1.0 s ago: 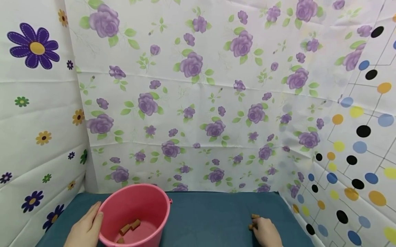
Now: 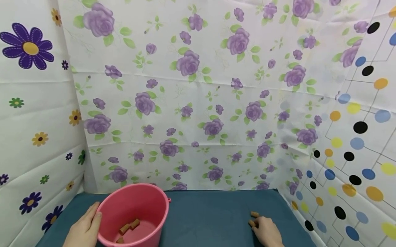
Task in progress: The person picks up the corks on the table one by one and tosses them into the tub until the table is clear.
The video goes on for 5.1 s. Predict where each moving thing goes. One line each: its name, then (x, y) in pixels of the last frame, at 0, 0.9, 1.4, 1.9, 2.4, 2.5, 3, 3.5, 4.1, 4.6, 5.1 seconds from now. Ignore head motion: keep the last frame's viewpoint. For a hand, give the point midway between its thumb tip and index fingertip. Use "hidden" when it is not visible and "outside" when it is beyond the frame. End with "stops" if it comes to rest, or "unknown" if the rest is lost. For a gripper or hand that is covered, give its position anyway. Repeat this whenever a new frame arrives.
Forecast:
small brown cork: (252, 223) (252, 222) (251, 222) (247, 218) (237, 212) (235, 211) (224, 205) (210, 199) (188, 197) (164, 198) (153, 202)
right hand: (248, 228) (248, 227) (247, 224) (243, 220) (233, 214) (231, 212) (220, 205) (207, 199) (185, 197) (163, 200) (153, 203)

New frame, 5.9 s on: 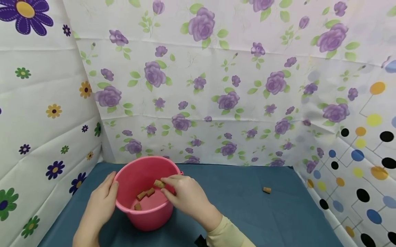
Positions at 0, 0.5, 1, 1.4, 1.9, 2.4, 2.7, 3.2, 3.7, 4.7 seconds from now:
right hand: (160, 184) (160, 184) (161, 184) (177, 179) (206, 176) (232, 185) (249, 188) (265, 190) stops

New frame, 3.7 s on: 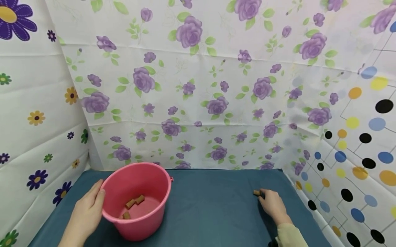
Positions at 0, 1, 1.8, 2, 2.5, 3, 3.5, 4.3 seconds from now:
small brown cork: (257, 193) (256, 192) (255, 191) (253, 190) (248, 188) (232, 180) (211, 175) (161, 180)
right hand: (255, 191) (254, 191) (252, 190) (251, 189) (245, 186) (231, 179) (211, 175) (165, 176)

